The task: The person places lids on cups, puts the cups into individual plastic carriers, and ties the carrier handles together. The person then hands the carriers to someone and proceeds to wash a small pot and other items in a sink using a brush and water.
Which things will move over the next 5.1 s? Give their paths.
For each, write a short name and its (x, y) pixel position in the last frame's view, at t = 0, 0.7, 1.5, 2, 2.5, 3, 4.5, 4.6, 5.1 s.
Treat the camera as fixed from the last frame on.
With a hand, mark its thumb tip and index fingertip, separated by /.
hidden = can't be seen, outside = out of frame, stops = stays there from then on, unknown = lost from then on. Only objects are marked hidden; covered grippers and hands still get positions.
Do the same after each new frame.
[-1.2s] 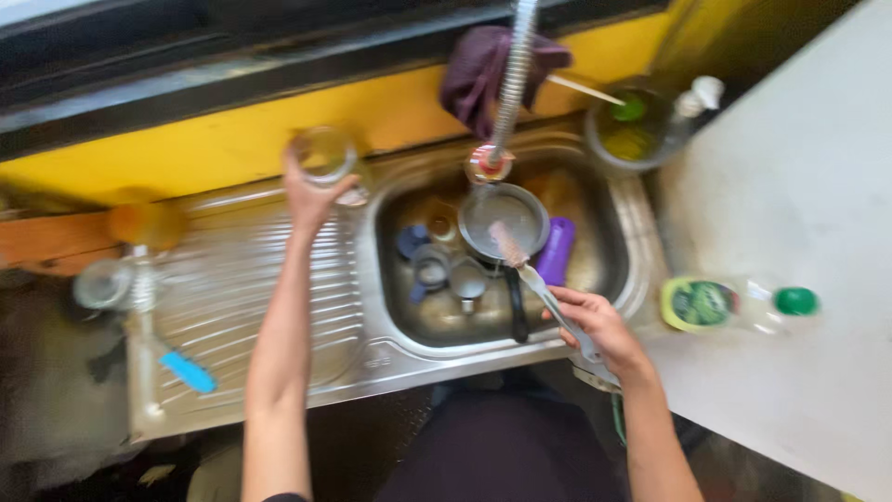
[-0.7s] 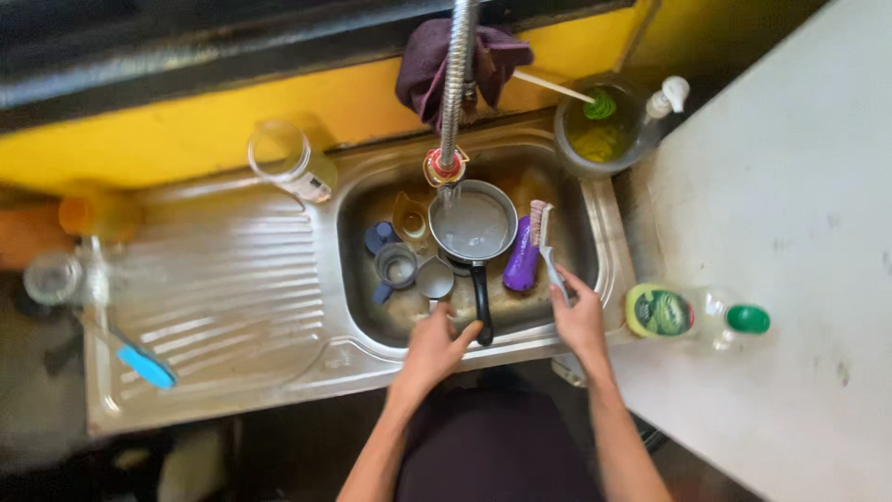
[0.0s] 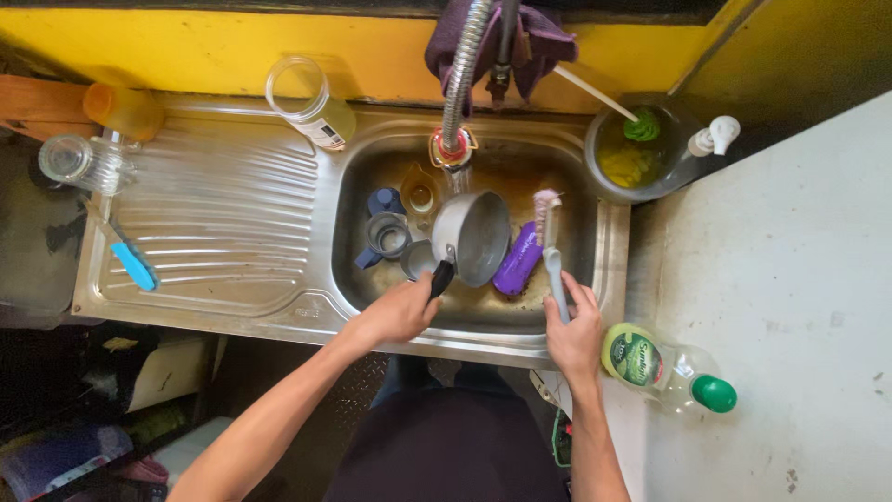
dish brush with pale gray handle: (552, 257) (573, 285) (530, 382) (489, 417) (508, 387) (496, 388) outside (602, 488) (608, 325)
small metal pot with black handle: (471, 238) (491, 220) (500, 337) (482, 365) (486, 357) (483, 358) (478, 363) (481, 366) (487, 374)
left hand: (440, 301)/(429, 288) (422, 308)/(422, 287) (453, 393)/(446, 383) (444, 401)/(424, 404) (452, 400)/(439, 401) (452, 402)/(433, 408) (435, 394)/(413, 413) (437, 402)/(418, 423) (445, 421)/(439, 426)
right hand: (548, 298)/(562, 272) (578, 324)/(593, 298) (560, 387)/(560, 384) (551, 397)/(548, 357) (522, 403)/(525, 399) (523, 395)/(525, 381) (593, 402)/(582, 364) (619, 375)/(611, 333) (643, 271)/(629, 271)

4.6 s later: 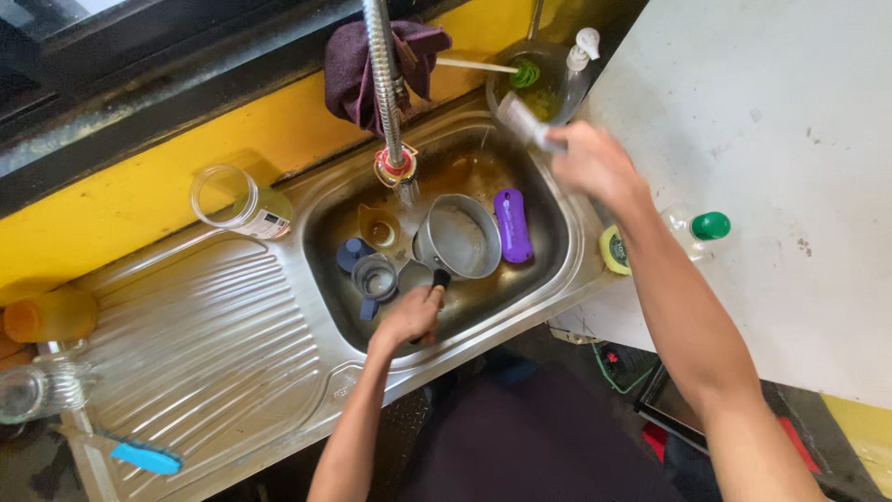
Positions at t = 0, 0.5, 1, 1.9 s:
dish brush with pale gray handle: (541, 134) (518, 93) (532, 71) (532, 71)
small metal pot with black handle: (459, 238) (466, 241) (461, 218) (488, 213)
purple scrub brush: (513, 226) (513, 226) (501, 168) (536, 206)
left hand: (441, 287)/(435, 314) (454, 294)/(453, 305) (448, 278)/(442, 264) (479, 262)/(471, 255)
right hand: (564, 169)/(542, 143) (545, 84)/(535, 95) (505, 172)/(516, 143) (522, 235)/(520, 226)

